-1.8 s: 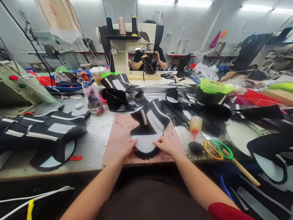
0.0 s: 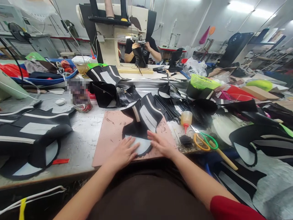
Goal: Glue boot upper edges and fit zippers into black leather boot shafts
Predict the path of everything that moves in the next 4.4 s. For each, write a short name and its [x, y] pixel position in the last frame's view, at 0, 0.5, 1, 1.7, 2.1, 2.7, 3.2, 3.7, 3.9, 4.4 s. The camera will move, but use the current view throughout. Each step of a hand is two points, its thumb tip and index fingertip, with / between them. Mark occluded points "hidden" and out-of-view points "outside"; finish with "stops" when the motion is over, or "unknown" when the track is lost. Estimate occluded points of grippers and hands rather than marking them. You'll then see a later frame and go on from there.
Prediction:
black leather boot upper with pale strips: [142, 122] [130, 136] [123, 131] [122, 129] stops
glue bottle with red nozzle: [186, 120] [186, 120] [195, 111] [170, 115] [169, 114] [169, 115] [170, 119] [171, 122] [170, 125] [171, 129]
white half-round toe piece: [141, 145] [103, 140] [95, 134] [94, 132] stops
left hand: [134, 152]/[137, 145] [150, 149]/[153, 141] [149, 144]/[148, 131] [145, 147]/[150, 130] stops
right hand: [152, 143]/[148, 134] [182, 115]/[191, 116] [196, 111]/[190, 111] [165, 116]/[171, 114] [166, 117]/[171, 113] [166, 118]/[170, 115] [168, 121]/[169, 119] [169, 125]/[170, 122] [169, 128]/[169, 125] [170, 132]/[169, 126]

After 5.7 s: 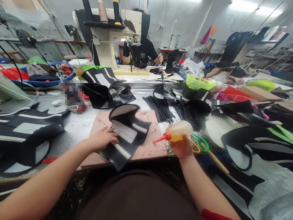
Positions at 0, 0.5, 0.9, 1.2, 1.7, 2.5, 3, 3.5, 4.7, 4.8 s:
black leather boot upper with pale strips: [126, 134] [112, 135] [109, 136] [109, 137] [110, 136] [110, 136] [110, 136] [110, 135] [115, 136] [114, 135]
glue bottle with red nozzle: [178, 131] [173, 128] [146, 113] [144, 112] [146, 113] [153, 122] [153, 129] [156, 131] [179, 118] [181, 115]
left hand: [107, 140]/[116, 143] [132, 146]/[133, 130] [131, 149]/[129, 128] [130, 151]/[129, 128] [131, 149]/[130, 129] [131, 151]/[132, 128] [130, 151]/[132, 128] [131, 151]/[133, 128] [129, 133]/[129, 130] [126, 127]/[127, 129]
right hand: [184, 131]/[172, 126] [177, 129]/[171, 123] [143, 115]/[147, 111] [141, 115]/[145, 109] [143, 116]/[147, 110] [151, 124]/[152, 121] [153, 129]/[153, 126] [155, 136]/[155, 131] [178, 117]/[172, 116] [175, 115]/[176, 112]

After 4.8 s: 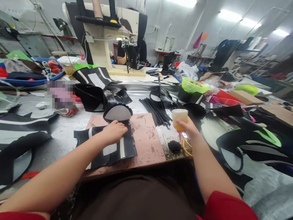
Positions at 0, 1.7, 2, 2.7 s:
black leather boot upper with pale strips: [110, 142] [135, 113] [140, 112] [151, 110]
glue bottle with red nozzle: [180, 120] [174, 130] stops
left hand: [123, 133]/[124, 135] [111, 125]/[109, 115] [102, 145]/[103, 140] [132, 123]/[134, 116]
right hand: [174, 120]/[174, 116] [131, 108]/[130, 104] unknown

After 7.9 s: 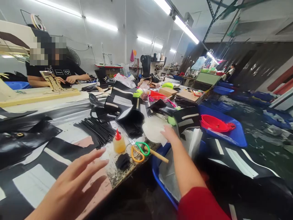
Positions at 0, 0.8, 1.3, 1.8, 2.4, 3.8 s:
glue bottle with red nozzle: [119, 144] [119, 144] [119, 144] [119, 144] [119, 144] [122, 151]
black leather boot upper with pale strips: [37, 180] outside [12, 208] [4, 210] [18, 205] outside
left hand: [97, 178]/[107, 163] outside outside outside outside outside

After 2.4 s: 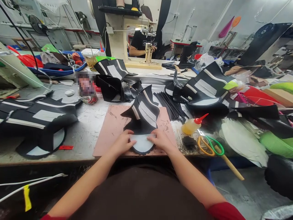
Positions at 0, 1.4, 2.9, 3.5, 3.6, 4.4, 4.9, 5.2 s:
glue bottle with red nozzle: [191, 126] [191, 126] [176, 110] [176, 110] [174, 110] [172, 114] [174, 118] [173, 121]
black leather boot upper with pale strips: [143, 116] [125, 129] [120, 125] stops
white half-round toe piece: [142, 143] [92, 132] [93, 126] stops
left hand: [135, 141]/[134, 141] [117, 130]/[119, 129] [142, 138]/[148, 126] stops
right hand: [148, 137]/[149, 137] [185, 123]/[182, 122] [173, 109]/[176, 108] [177, 109]/[178, 108] [173, 111]/[177, 109] [170, 115]/[176, 112] [172, 119]/[177, 115] [173, 122]/[177, 118]

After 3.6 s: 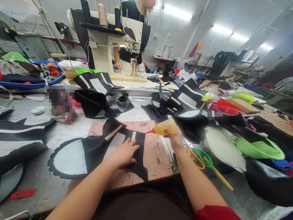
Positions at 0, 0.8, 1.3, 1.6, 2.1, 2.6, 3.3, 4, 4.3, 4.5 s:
glue bottle with red nozzle: [165, 127] [163, 130] [165, 134] [165, 139] [167, 153] [168, 155] [183, 162] [178, 167] [186, 165] [189, 161]
black leather boot upper with pale strips: [106, 149] [106, 150] [106, 149] [106, 150] [108, 149] [107, 149] [109, 148] [108, 150] [108, 150] [117, 147]
white half-round toe piece: [70, 158] [71, 158] [71, 157] [72, 157] [73, 157] [73, 158] [73, 161] [72, 162] [72, 161] [85, 140]
left hand: [134, 162]/[139, 146] [135, 163]/[140, 147] [135, 162]/[139, 147] [136, 162]/[140, 146] [137, 168]/[140, 147] [137, 169]/[140, 147] [137, 163]/[135, 150] [138, 164]/[134, 153] [136, 163]/[134, 150] [124, 167]/[134, 158]
right hand: [164, 129]/[168, 125] [162, 133]/[166, 128] [164, 137]/[168, 131] [165, 141]/[168, 135] [165, 156]/[167, 145] [169, 159]/[168, 146] [184, 160]/[177, 153] [176, 169]/[176, 154] [187, 163]/[181, 153] [191, 157]/[180, 151]

